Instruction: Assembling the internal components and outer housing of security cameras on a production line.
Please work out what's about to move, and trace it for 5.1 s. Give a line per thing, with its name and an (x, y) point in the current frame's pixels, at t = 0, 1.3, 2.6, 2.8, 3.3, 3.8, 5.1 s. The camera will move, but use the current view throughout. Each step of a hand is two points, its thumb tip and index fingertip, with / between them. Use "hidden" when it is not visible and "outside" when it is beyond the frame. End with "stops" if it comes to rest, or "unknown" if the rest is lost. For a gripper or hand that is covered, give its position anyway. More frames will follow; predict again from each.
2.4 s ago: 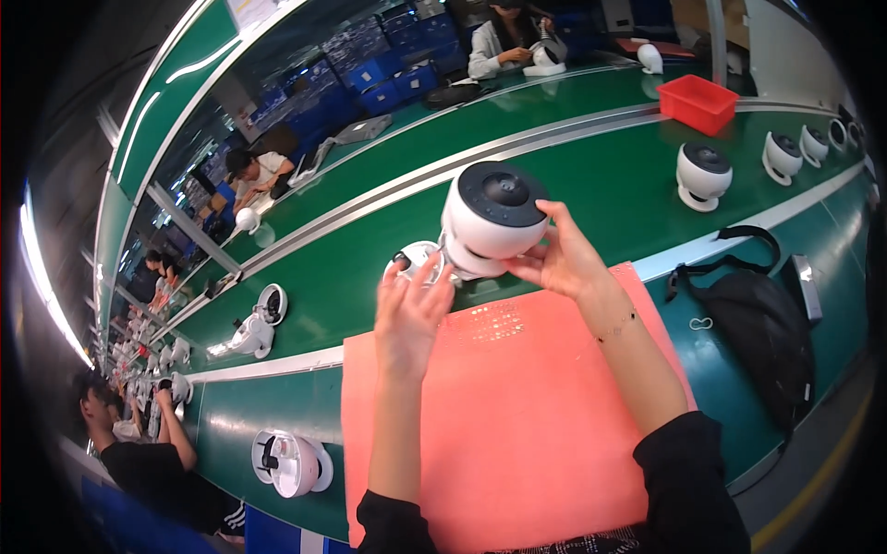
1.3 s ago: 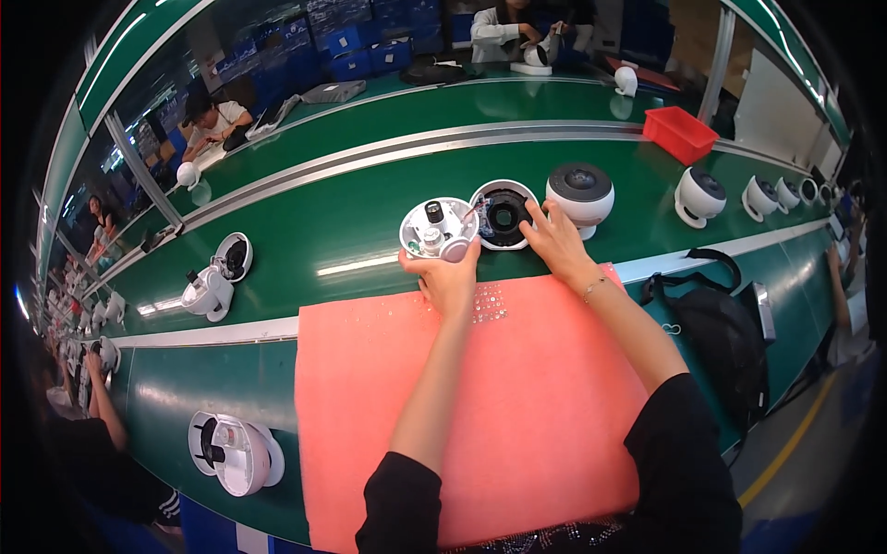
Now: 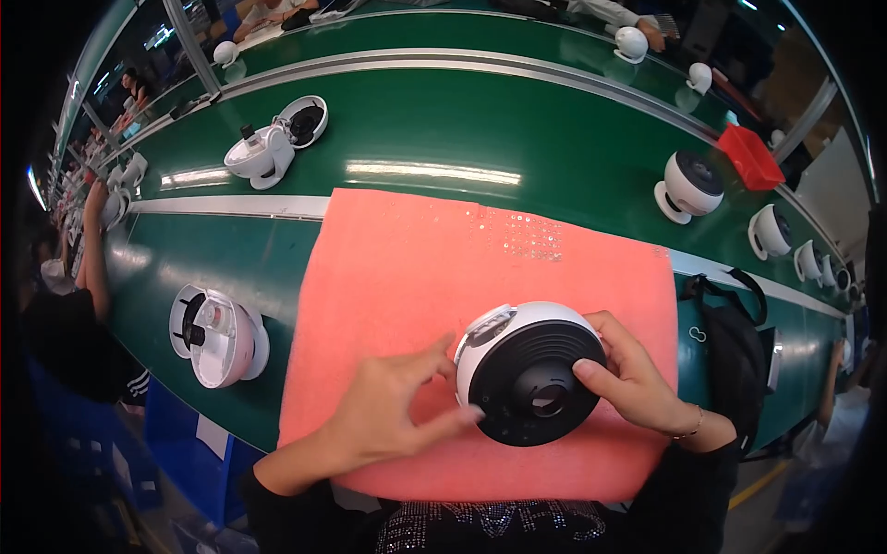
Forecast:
white round security camera: (529, 371) (473, 360) (282, 98) (336, 66) (526, 137) (535, 140) (535, 140)
white round security camera: (270, 147) (270, 147) (270, 147) (270, 147) (331, 141) (361, 116) (376, 356)
left hand: (466, 396)/(464, 345) (448, 386)/(393, 371) (251, 176)/(306, 94) (285, 138)/(347, 82) (319, 154)/(299, 170) (310, 115)/(326, 120) (354, 397)/(348, 350)
right hand: (573, 367)/(566, 328) (503, 400)/(476, 356) (349, 229)/(399, 52) (373, 195)/(447, 47) (540, 139)/(554, 156) (480, 188)/(481, 116) (393, 344)/(416, 307)

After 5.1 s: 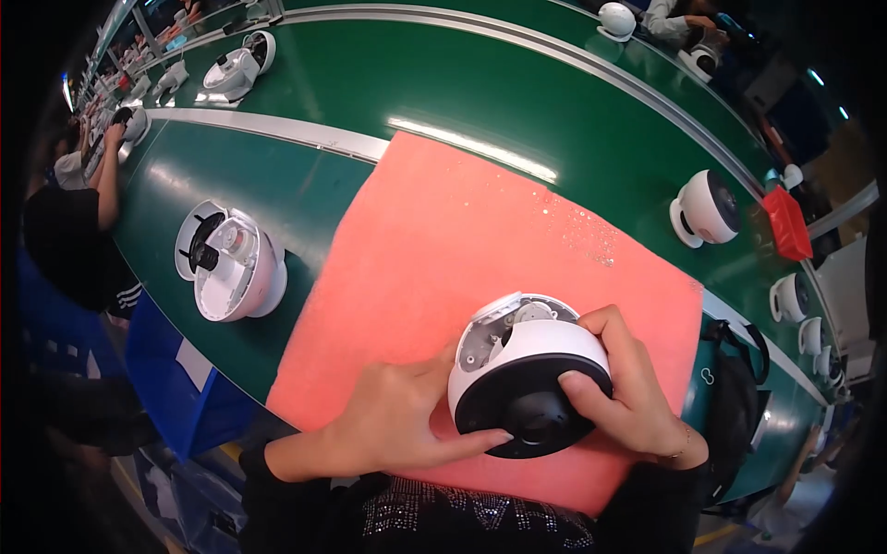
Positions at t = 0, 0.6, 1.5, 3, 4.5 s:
white round security camera: (529, 377) (522, 359) (500, 353) (375, 97) (632, 160)
white round security camera: (236, 71) (236, 71) (236, 71) (236, 71) (308, 88)
left hand: (484, 414)/(472, 356) (462, 437)/(479, 383) (457, 379)/(410, 350) (286, 181)/(344, 96) (287, 88)/(273, 107)
right hand: (563, 371)/(578, 331) (566, 354)/(580, 324) (541, 314)/(579, 323) (400, 250)/(499, 56) (651, 160)/(684, 190)

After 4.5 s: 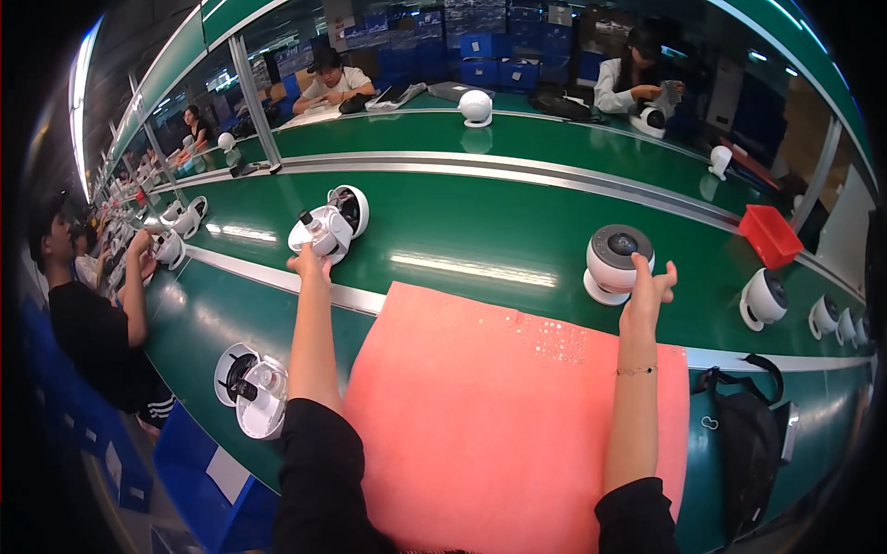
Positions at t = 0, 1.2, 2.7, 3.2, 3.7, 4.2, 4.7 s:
white round security camera: (618, 262) (655, 309) stops
white round security camera: (326, 230) (526, 430) (504, 470) (502, 468) (499, 465) (504, 465) (495, 417)
left hand: (310, 237)/(298, 252) (541, 381)/(548, 385) (470, 508)/(456, 463) (462, 496)/(420, 484) (471, 495)/(425, 482) (472, 486)/(450, 463) (477, 478)/(449, 378)
right hand: (634, 255)/(670, 265) (610, 472)/(622, 433) (542, 479)/(573, 460) (539, 445)/(570, 438) (502, 519)/(469, 476) (526, 443)/(527, 400) (494, 455)/(519, 369)

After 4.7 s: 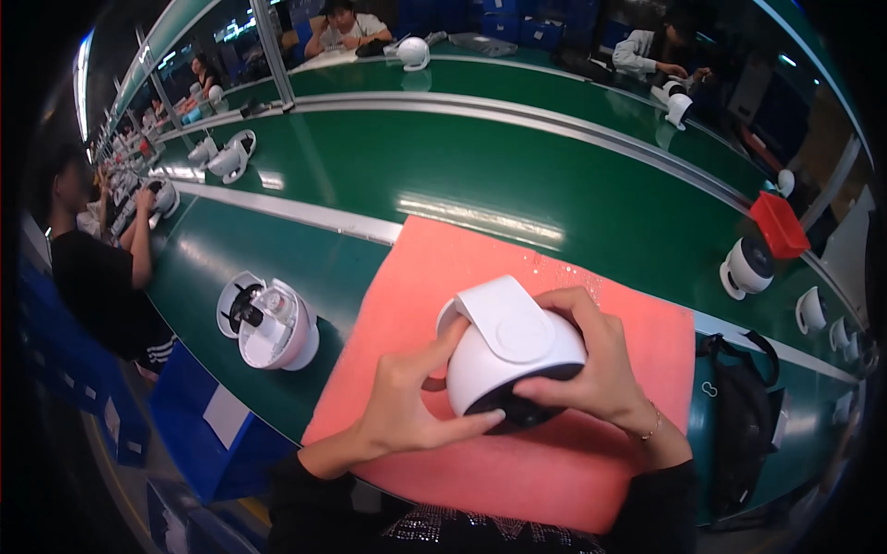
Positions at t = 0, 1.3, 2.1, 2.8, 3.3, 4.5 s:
white round security camera: (513, 353) (611, 218) (673, 249) stops
white round security camera: (269, 321) (269, 321) (404, 346) (502, 345) (494, 347) (462, 340)
left hand: (492, 416)/(469, 311) (223, 349)/(179, 356) (338, 309)/(371, 297) (542, 283)/(539, 285) (477, 457)/(495, 398) (431, 448)/(422, 388)
right hand: (511, 392)/(539, 304) (622, 213)/(624, 223) (575, 361)/(571, 293) (562, 460)/(569, 428) (536, 455)/(536, 401) (511, 449)/(513, 393)

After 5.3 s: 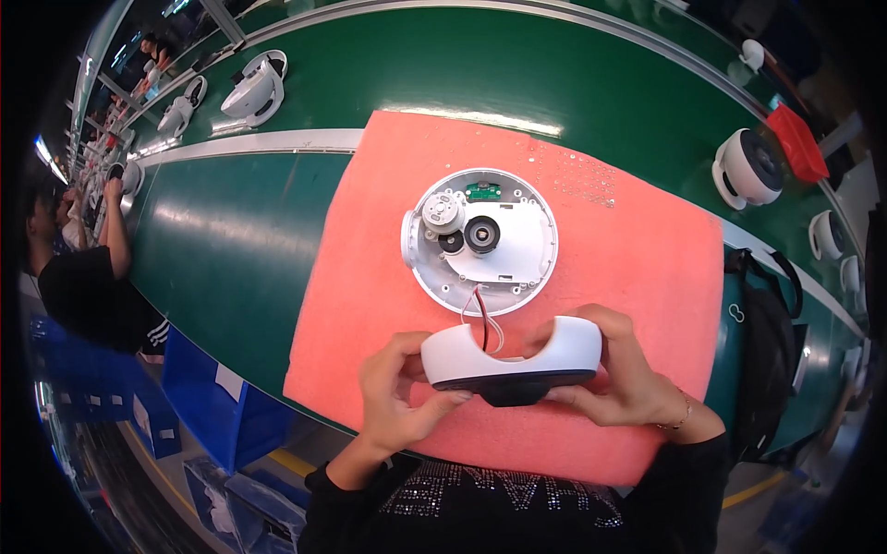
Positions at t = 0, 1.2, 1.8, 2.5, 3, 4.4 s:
white round security camera: (488, 266) (485, 279) (475, 275) (472, 281) (455, 298) (465, 306)
left hand: (470, 392)/(440, 340) (438, 367)/(411, 328) (417, 378)/(388, 336) (425, 372)/(390, 328) (441, 408)/(392, 333) (490, 456)/(456, 382)
right hand: (547, 405)/(551, 318) (516, 417)/(524, 345) (508, 397)/(508, 313) (503, 418)/(505, 351) (525, 351)/(500, 296) (558, 393)/(531, 286)

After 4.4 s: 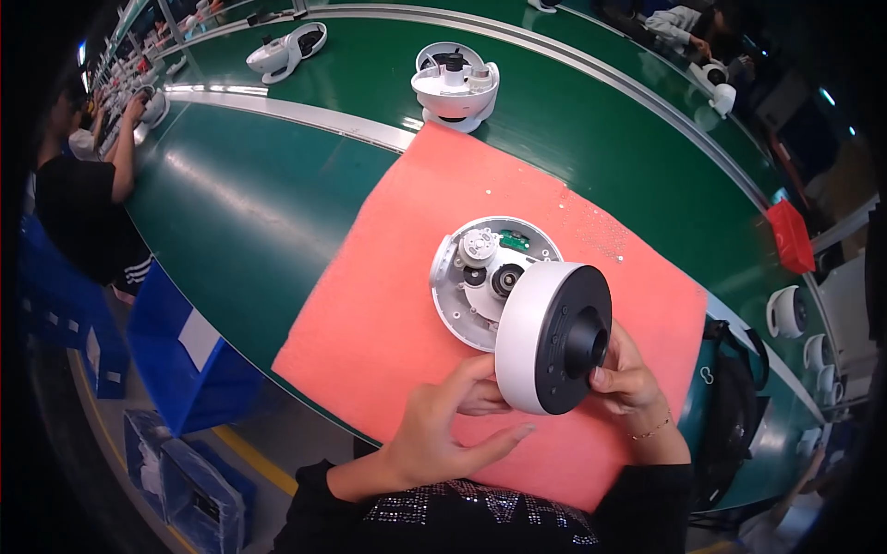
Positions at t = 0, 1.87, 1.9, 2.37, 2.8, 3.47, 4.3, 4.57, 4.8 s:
white round security camera: (516, 305) (441, 292) (443, 293) (445, 290) (446, 287) (443, 283) (486, 292) (476, 291) (465, 285)
left hand: (525, 430)/(512, 358) (446, 436)/(438, 371) (445, 438)/(438, 373) (458, 441)/(440, 378) (458, 416)/(443, 336) (441, 400)/(425, 327) (444, 396)/(424, 321) (474, 403)/(459, 345) (454, 391)/(444, 342)
right hand: (587, 380)/(564, 303) (537, 417)/(541, 364) (537, 419)/(540, 366) (533, 418)/(535, 383) (534, 410)/(564, 359) (522, 419)/(563, 343) (559, 390)/(569, 290) (541, 404)/(570, 302) (526, 407)/(574, 317)

